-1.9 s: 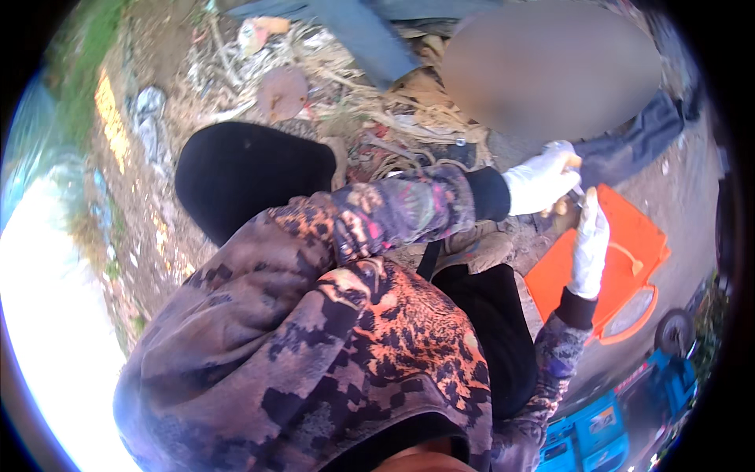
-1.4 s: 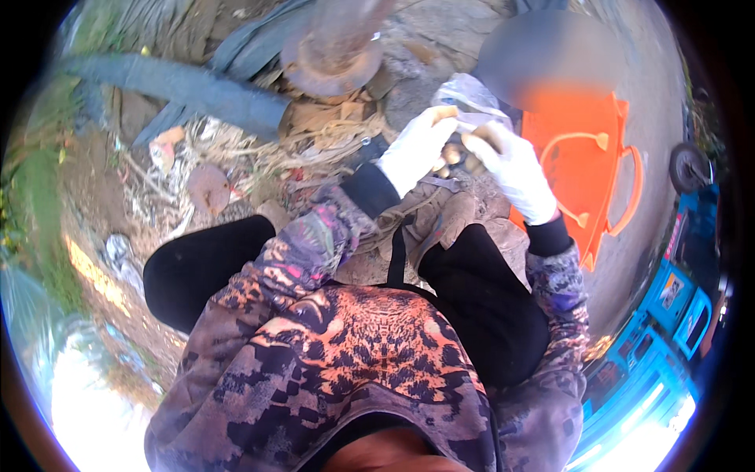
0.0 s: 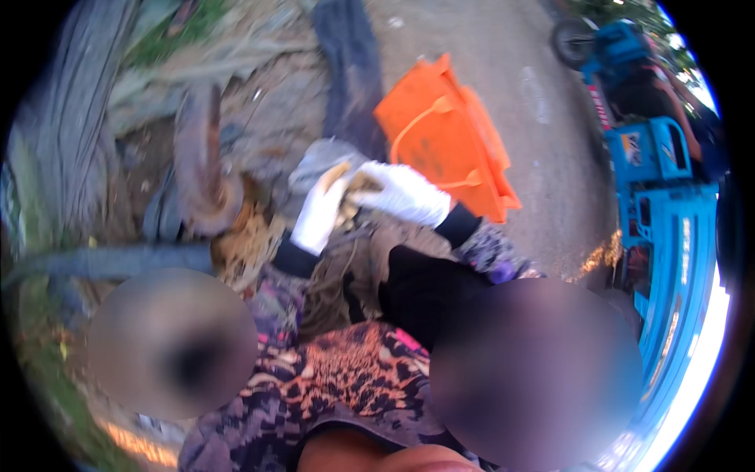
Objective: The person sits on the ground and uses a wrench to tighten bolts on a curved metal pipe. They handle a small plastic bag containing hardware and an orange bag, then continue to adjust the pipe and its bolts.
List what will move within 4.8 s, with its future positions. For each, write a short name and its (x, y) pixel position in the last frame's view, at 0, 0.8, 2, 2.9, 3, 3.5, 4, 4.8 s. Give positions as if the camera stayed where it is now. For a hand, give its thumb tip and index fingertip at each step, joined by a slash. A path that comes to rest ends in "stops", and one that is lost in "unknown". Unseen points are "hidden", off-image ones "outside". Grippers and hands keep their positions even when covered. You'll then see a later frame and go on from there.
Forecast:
clear plastic hardware bag: (324, 165) (331, 164) (335, 212) (343, 217) (339, 216) (343, 214) (327, 204) (339, 204)
left hand: (339, 180)/(345, 169) (314, 139)/(305, 137) (317, 193)/(305, 201) (321, 212)/(313, 210) (324, 216)/(313, 212) (321, 216)/(312, 210) (307, 195)/(307, 190) (299, 183)/(304, 183)
right hand: (351, 198)/(354, 184) (345, 198)/(345, 191) (367, 203)/(369, 211) (334, 140)/(328, 136) (333, 142)/(326, 138) (334, 145)/(332, 146) (346, 188)/(343, 188) (336, 183)/(331, 189)

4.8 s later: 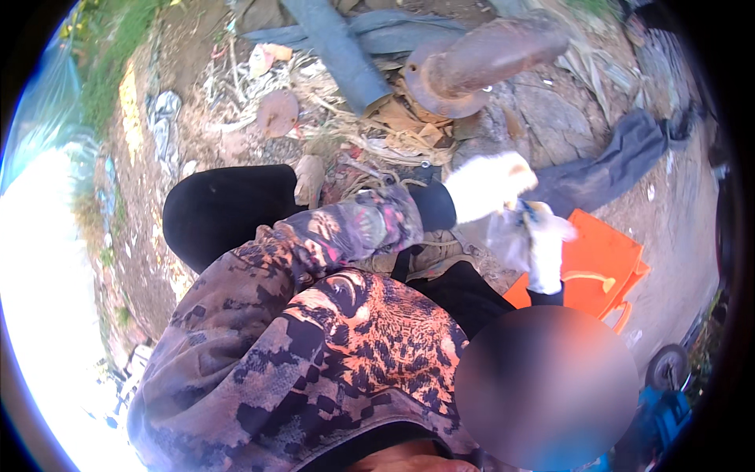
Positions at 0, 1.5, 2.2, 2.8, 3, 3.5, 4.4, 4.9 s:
clear plastic hardware bag: (513, 230) (633, 296) (593, 295) hidden hidden hidden hidden hidden
orange tote bag: (592, 267) (593, 326) (580, 303) (566, 284) stops
left hand: (525, 183)/(522, 185) (585, 259)/(583, 254) (571, 257)/(566, 234) (434, 28)/(436, 28) (464, 45)/(468, 50) (311, 35)/(318, 39) (280, 129)/(282, 118) (348, 115)/(358, 103)
right hand: (531, 218)/(522, 213) (645, 305)/(648, 296) (604, 265)/(605, 255) (602, 266)/(611, 236) (553, 231)/(555, 201) (487, 126)/(501, 123) (469, 162)/(467, 158) (379, 109)/(362, 108)

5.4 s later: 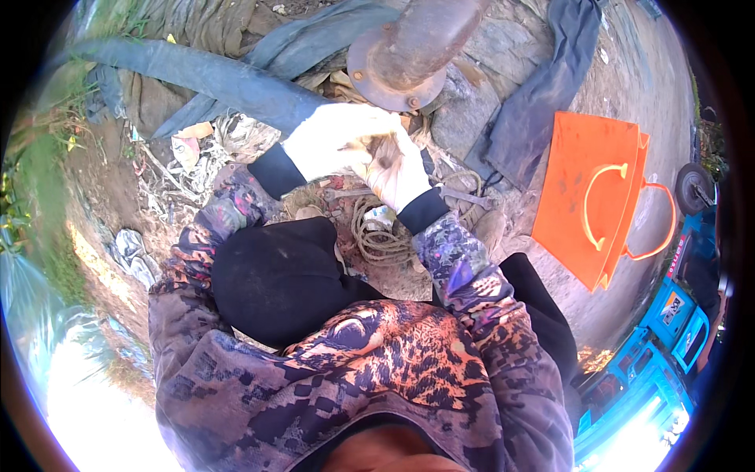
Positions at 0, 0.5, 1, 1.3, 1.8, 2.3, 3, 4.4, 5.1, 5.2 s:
rusty bolt: hidden (401, 125) (336, 82) (357, 75) (349, 80) hidden hidden hidden hidden hidden
left hand: (364, 150)/(388, 124) (374, 149)/(405, 132) (326, 92)/(332, 81) (337, 83)/(344, 71) (349, 86)/(353, 76) (359, 86)/(363, 78) (340, 70)/(356, 70) (390, 91)/(380, 70) stops
right hand: (402, 117)/(368, 113) (425, 108)/(376, 112) (451, 106)/(450, 95) (484, 96)/(471, 79) (387, 112)/(397, 94) (376, 102)/(387, 86) (380, 107)/(390, 90) (371, 77)/(359, 58) (372, 75)/(372, 63) (372, 74)/(375, 62)

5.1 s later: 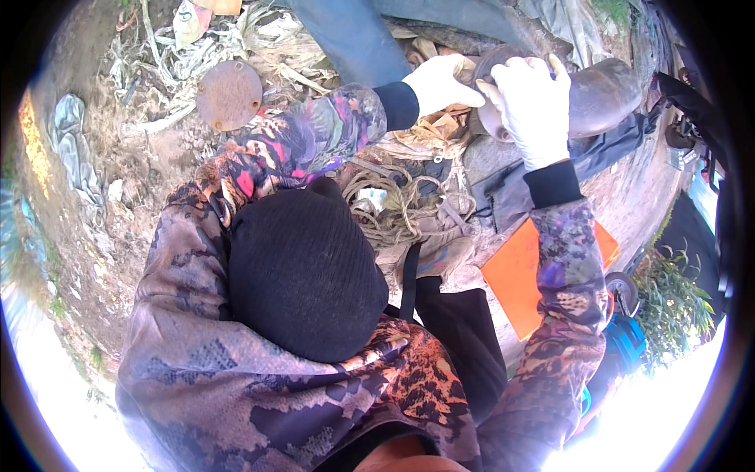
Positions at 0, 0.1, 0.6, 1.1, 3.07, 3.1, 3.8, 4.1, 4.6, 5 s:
orange tote bag: (525, 274) (525, 274) (525, 274) (525, 274) (525, 274) (525, 274) (525, 274) (525, 274) (525, 274) (567, 284)
silver hex nut: (433, 156) (433, 156) (433, 156) (433, 156) (433, 156) (433, 156) (517, 244) (549, 286) (586, 346) (549, 332)
rusty bolt: hidden hidden hidden hidden hidden hidden (474, 74) (460, 65) (427, 42) (420, 37)
left hand: (480, 101)/(473, 69) (480, 102)/(472, 70) (480, 100)/(477, 74) (479, 101)/(476, 75) (473, 92)/(478, 70) (468, 88)/(472, 66) (469, 96)/(470, 71) (457, 87)/(457, 63) (427, 64)/(428, 39) (419, 57)/(421, 32)
right hand: (489, 83)/(499, 75) (489, 82)/(500, 76) (483, 80)/(490, 60) (495, 87)/(499, 72) (486, 66)/(496, 65) (482, 64)/(492, 62) (439, 162)/(449, 157) (433, 154)/(438, 144) (590, 344)/(585, 331) (563, 332)/(554, 318)

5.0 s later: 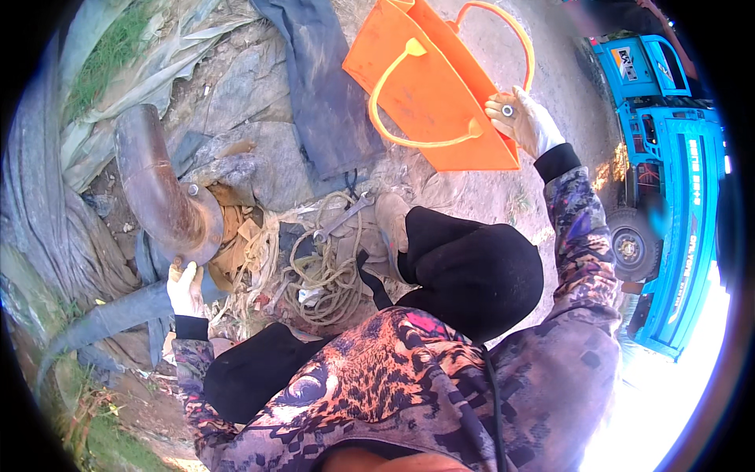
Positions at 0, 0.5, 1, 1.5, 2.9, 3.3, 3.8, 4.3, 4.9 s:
orange tote bag: (427, 88) (305, 246) stops
rusty bolt: (178, 261) (197, 235) hidden hidden hidden hidden hidden hidden hidden
left hand: (188, 267)/(178, 253) (197, 253)/(189, 240) (206, 237)/(196, 228) (202, 237)/(192, 225) (207, 233)/(202, 223) (209, 236)/(204, 226) (214, 237)/(205, 227) (213, 238)/(206, 228) (205, 235)/(198, 219)
right hand: (512, 87)/(492, 97) (269, 165)/(248, 158) (186, 245)/(178, 244) (176, 241)/(175, 233) (184, 240)/(176, 234) (187, 242)/(181, 236) (188, 243)/(188, 235) (187, 240)/(185, 235) (191, 231)/(179, 228)

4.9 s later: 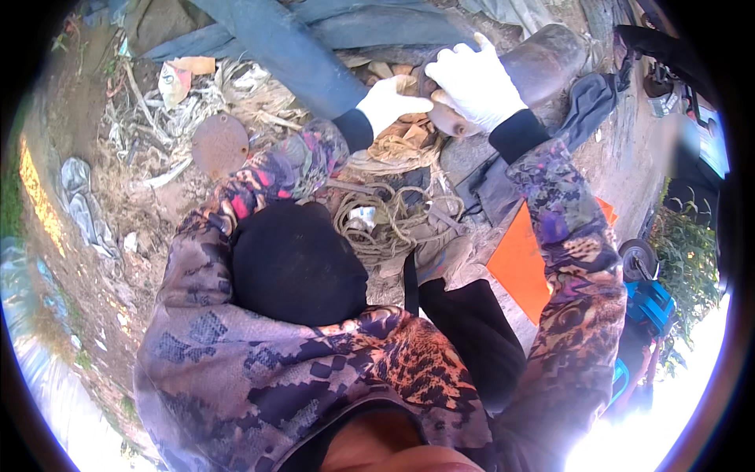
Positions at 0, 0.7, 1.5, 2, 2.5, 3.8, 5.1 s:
steel wrench: (446, 219) (446, 219) (446, 219) (446, 219) (446, 219) (438, 209) (447, 180)
steel wrench: (352, 188) (352, 188) (352, 188) (352, 188) (352, 188) (364, 190) (368, 102)
rusty bolt: hidden (431, 86) (414, 79) (416, 81) hidden (426, 80) (426, 80)
left hand: (432, 105)/(427, 84) (430, 105)/(426, 78) (391, 85)/(385, 69) (397, 85)/(390, 70) (413, 89)/(416, 79) (351, 198)/(353, 188) (385, 90)/(391, 81)
right hand: (437, 89)/(439, 74) (514, 138)/(520, 125) (466, 98)/(479, 83) (495, 123)/(501, 115) (432, 71)/(435, 73) (447, 220)/(450, 211) (451, 163)/(435, 165)

